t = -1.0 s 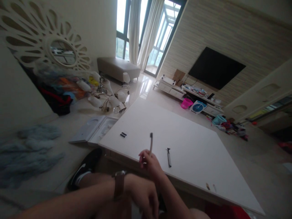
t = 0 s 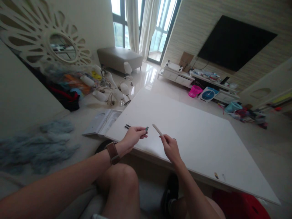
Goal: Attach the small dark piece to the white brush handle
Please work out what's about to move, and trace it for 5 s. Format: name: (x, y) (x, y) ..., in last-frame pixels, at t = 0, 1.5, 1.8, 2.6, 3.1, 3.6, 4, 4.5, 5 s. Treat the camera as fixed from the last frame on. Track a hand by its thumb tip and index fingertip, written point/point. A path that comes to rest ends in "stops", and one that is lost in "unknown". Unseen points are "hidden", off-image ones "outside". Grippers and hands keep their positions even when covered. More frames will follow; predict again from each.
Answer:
white toothbrush with dark bristles: (160, 133) (154, 135) (154, 136) (154, 135) (155, 135) (155, 135) (155, 134) (157, 133) (155, 137)

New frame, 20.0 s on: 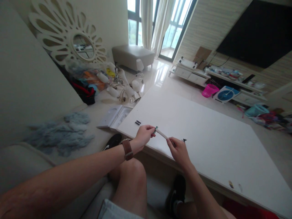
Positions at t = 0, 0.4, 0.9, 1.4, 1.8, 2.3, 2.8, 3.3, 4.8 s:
white toothbrush with dark bristles: (164, 136) (161, 138) (168, 133) (164, 136) (168, 133) (164, 136) (166, 135) (168, 133) (176, 137)
small dark razor cartridge: (156, 130) (155, 128) (156, 131) (156, 131) (156, 132) (156, 132) (156, 132) (156, 131) (163, 142)
left hand: (156, 129)/(157, 131) (155, 127)/(156, 129) (155, 130)/(157, 132) (156, 130)/(157, 132) (156, 131)/(157, 133) (156, 131)/(157, 133) (156, 130)/(158, 132) (156, 130)/(157, 132) (164, 143)/(162, 144)
right hand: (167, 139)/(168, 146) (167, 142)/(167, 147) (171, 138)/(171, 142) (169, 139)/(169, 144) (171, 138)/(172, 142) (170, 139)/(172, 146) (169, 140)/(170, 145) (171, 138)/(171, 143) (165, 141)/(163, 140)

